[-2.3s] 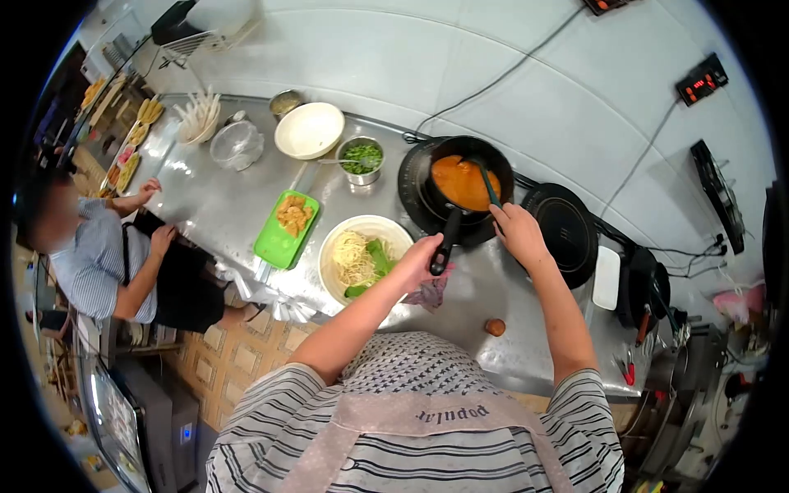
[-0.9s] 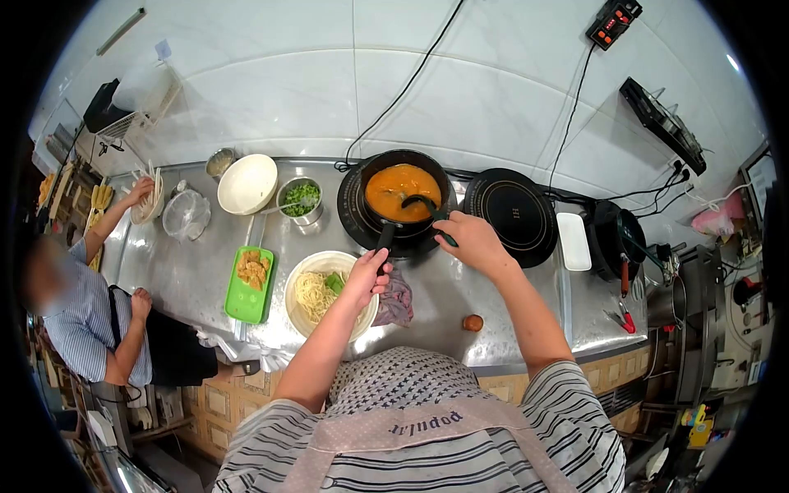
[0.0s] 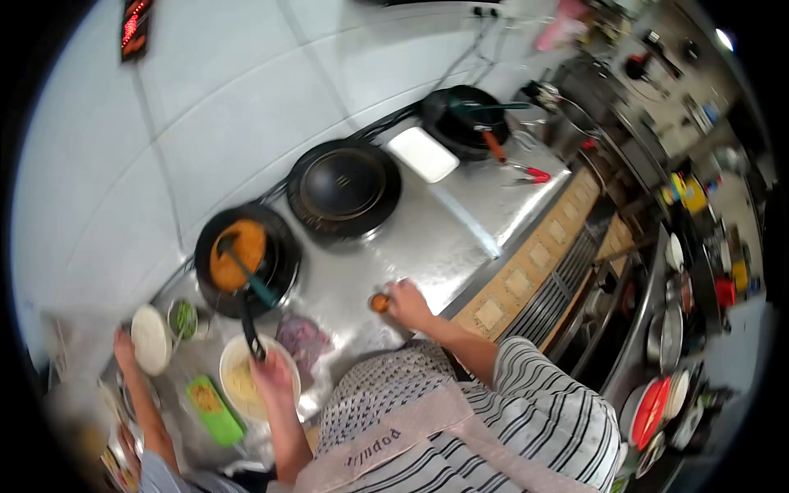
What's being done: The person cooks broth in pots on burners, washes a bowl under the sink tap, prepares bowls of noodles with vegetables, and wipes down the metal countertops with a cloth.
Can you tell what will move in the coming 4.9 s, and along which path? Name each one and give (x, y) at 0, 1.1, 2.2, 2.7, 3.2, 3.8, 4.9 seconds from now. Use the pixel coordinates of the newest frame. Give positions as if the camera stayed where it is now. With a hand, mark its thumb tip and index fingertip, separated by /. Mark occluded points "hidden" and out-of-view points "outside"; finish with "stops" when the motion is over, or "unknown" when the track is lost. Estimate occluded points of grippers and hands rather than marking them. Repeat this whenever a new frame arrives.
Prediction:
brown egg: (380, 302) (561, 483) (572, 483) stops
white rectangular tray: (423, 154) (423, 154) (419, 154) (532, 175) (617, 202) (632, 132) hidden
left hand: (249, 356)/(259, 351) (522, 364)/(522, 360) (408, 183)/(409, 188) (503, 199)/(500, 201) (602, 221)/(598, 218) (621, 135)/(620, 135) unknown
right hand: (390, 303)/(387, 288) (560, 477)/(564, 485) (604, 422)/(611, 423) (616, 327)/(621, 326) (603, 299)/(591, 307) (628, 243)/(623, 247) unknown

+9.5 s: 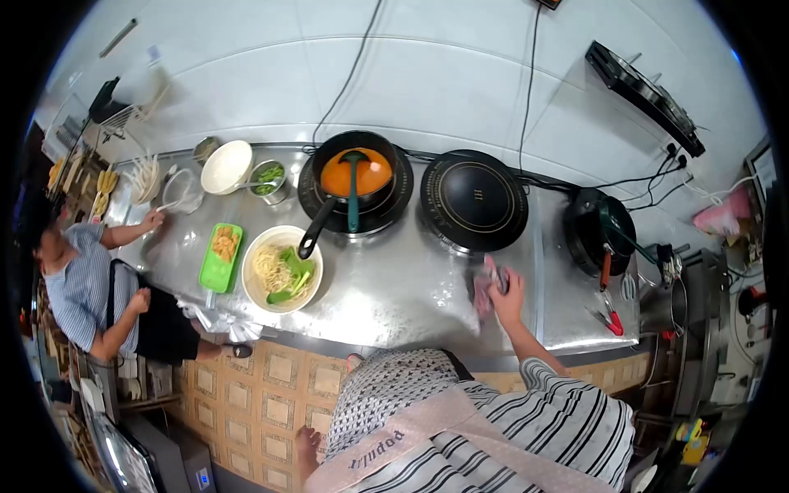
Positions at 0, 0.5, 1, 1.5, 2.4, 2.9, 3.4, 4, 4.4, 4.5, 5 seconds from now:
pink-gray cloth: (488, 286) (457, 161) (564, 247) (588, 393) (626, 307) (606, 305) (638, 320) (632, 239) (626, 222) (622, 211) (610, 255)
red-handled metal tongs: (605, 317) (605, 317) (605, 317) (605, 317) (589, 326) (542, 316) (540, 309) stops
metal scissors: (629, 283) (629, 283) (629, 283) (629, 283) (629, 283) (629, 283) (628, 271) (614, 307) stops
black pan with wooden handle: (605, 230) (605, 230) (605, 230) (605, 230) (605, 230) (605, 230) (605, 230) (605, 230) (611, 233) (612, 240) (610, 246)
left hand: (306, 426)/(308, 424) (311, 396)/(306, 390) (326, 368)/(320, 363) (396, 349)/(393, 338) (593, 331)/(589, 330) (546, 313)/(543, 308) (640, 300)/(642, 286) (648, 283)/(653, 264) (618, 283)/(613, 285) (621, 297)/(615, 298) (614, 313)/(610, 314)
right hand: (493, 285)/(504, 267) (456, 178)/(453, 162) (554, 260)/(560, 246) (603, 384)/(605, 383) (621, 313)/(632, 298) (606, 321)/(613, 301) (637, 325)/(645, 309) (634, 226)/(637, 216) (627, 228)/(631, 213) (621, 217)/(626, 203) (618, 272)/(617, 260)

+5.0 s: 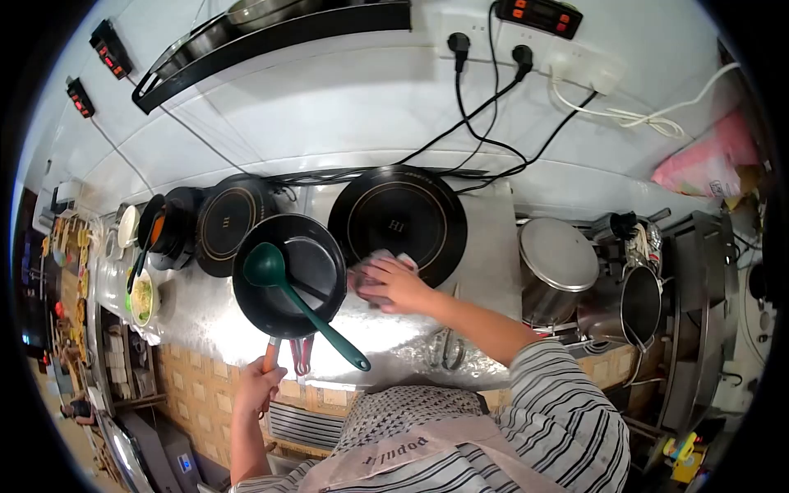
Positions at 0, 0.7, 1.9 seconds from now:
pink-gray cloth: (375, 274) (492, 192) (318, 415)
black pan with wooden handle: (290, 276) (397, 216) (335, 297)
left hand: (285, 371)/(280, 371) (387, 298)/(379, 302) (271, 473)/(275, 468)
right hand: (384, 301)/(368, 285) (486, 195)/(494, 177) (330, 421)/(311, 411)

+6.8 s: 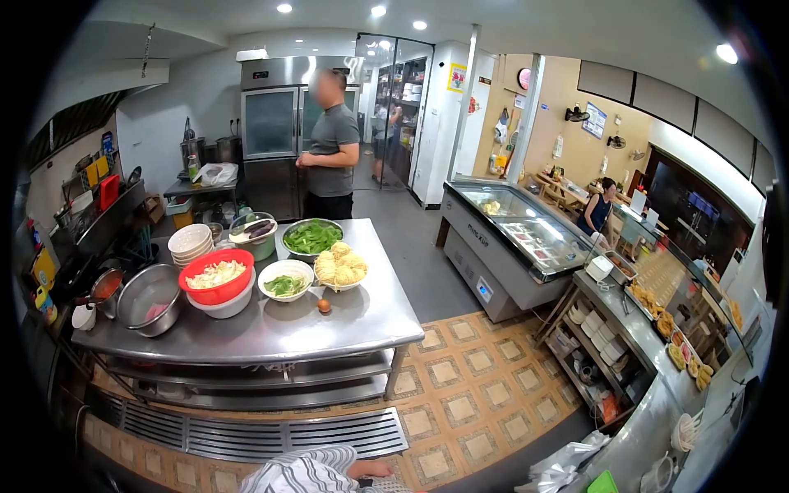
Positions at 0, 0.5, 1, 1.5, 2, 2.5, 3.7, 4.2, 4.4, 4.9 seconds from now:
metal cup of chopped scallions: hidden hidden hidden outside outside outside outside outside outside (644, 456)

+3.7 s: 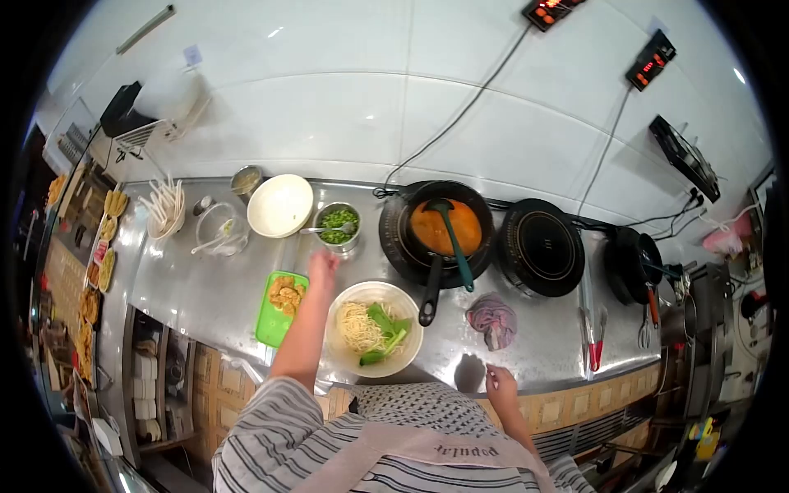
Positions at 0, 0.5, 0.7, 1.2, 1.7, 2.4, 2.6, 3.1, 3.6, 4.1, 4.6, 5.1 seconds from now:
pink-gray cloth: (491, 322) (491, 322) (491, 322) (491, 322) (491, 322) (484, 345) (461, 345) (347, 232) (298, 232) (288, 210) (355, 210) (514, 360)
metal cup of chopped scallions: (338, 227) (338, 230) (318, 250) (210, 287) (206, 278) stops
empty white bowl: (280, 205) (280, 205) (280, 205) (280, 205) (285, 205) (255, 266) (236, 275) (223, 294) (228, 299) (221, 322) (239, 297) (420, 331)
left hand: (322, 248)/(326, 250) (333, 245)/(328, 239) (303, 268)/(304, 263) (212, 297)/(216, 300) (281, 232)/(280, 224) (240, 306)/(249, 297) (224, 315)/(232, 306) (216, 337)/(220, 330) (221, 346)/(223, 336) (220, 369)/(217, 358) (230, 348)/(227, 331) (377, 387)/(375, 353)
right hand: (487, 375)/(488, 366) (450, 370)/(448, 363) (445, 369)/(443, 362) (443, 374)/(440, 367) (460, 416)/(461, 409) (484, 335)/(485, 320) (443, 318)/(439, 291) (338, 216)/(362, 199) (294, 214)/(296, 202) (280, 218)/(277, 209) (335, 203)/(326, 202) (530, 362)/(532, 346)

